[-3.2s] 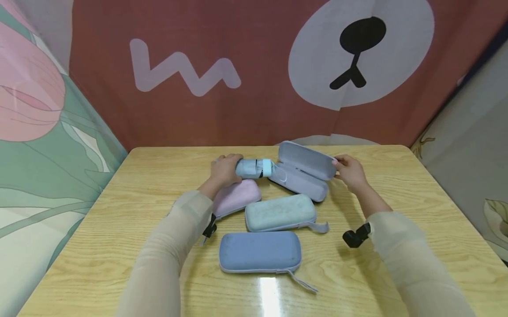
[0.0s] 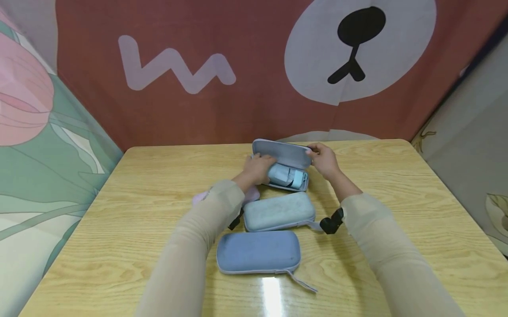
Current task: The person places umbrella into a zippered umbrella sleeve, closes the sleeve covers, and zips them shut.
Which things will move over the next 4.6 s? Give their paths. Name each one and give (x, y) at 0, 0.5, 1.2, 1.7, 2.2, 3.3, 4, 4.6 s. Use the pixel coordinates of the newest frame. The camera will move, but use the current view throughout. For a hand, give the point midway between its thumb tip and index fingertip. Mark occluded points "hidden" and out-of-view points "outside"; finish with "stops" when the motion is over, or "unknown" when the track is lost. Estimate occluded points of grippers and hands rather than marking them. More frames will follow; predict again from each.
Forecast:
left hand: (276, 170) (278, 172) (271, 162) (258, 155) (253, 151) (267, 161) (271, 165) (272, 168)
right hand: (309, 148) (309, 148) (309, 148) (310, 155) (306, 154) (295, 171) (293, 163) (290, 162)

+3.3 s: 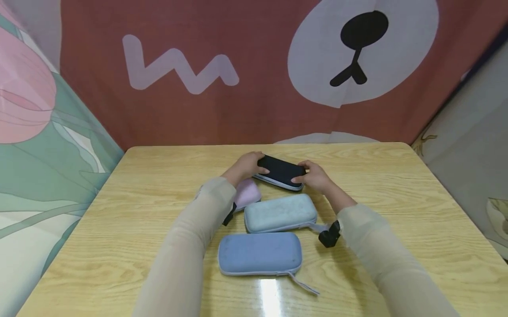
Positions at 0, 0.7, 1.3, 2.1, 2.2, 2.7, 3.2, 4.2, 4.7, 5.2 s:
right hand: (297, 172) (294, 165) (291, 164) (289, 166) (288, 166) (286, 165) (282, 165) (283, 167) (283, 168) (290, 169)

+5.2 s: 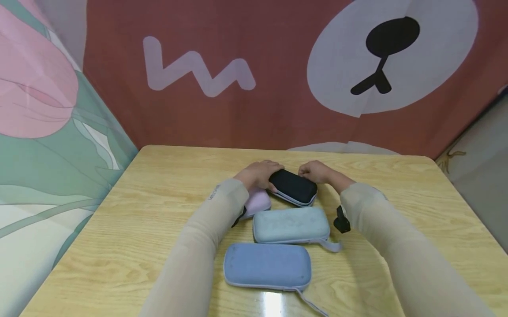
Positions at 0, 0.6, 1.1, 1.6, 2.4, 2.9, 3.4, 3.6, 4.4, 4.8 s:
black zippered umbrella case: (291, 186) (283, 180) (280, 176) (278, 173) (280, 171) (290, 171) (291, 172) (291, 173) stops
left hand: (284, 179) (277, 174) (274, 172) (273, 172) (270, 172) (281, 176) (284, 183) (286, 186) (293, 187) (295, 187)
right hand: (303, 177) (315, 180) (315, 183) (310, 183) (314, 177) (321, 176) (316, 177) stops

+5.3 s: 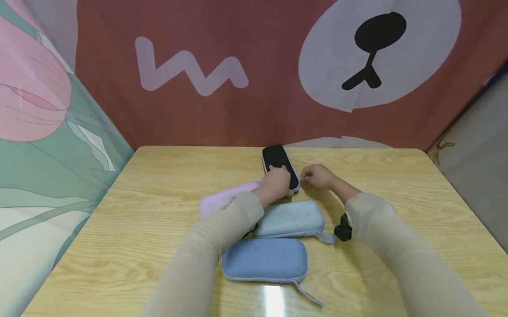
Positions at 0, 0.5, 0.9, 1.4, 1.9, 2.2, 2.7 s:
black zippered umbrella case: (280, 169) (280, 169) (278, 170) (282, 181) (283, 182) (281, 180) (281, 178)
left hand: (291, 178) (295, 178) (295, 176) (284, 177) (278, 176) stops
right hand: (305, 181) (306, 183) (308, 178) (310, 178) (314, 181) (316, 185) (313, 194)

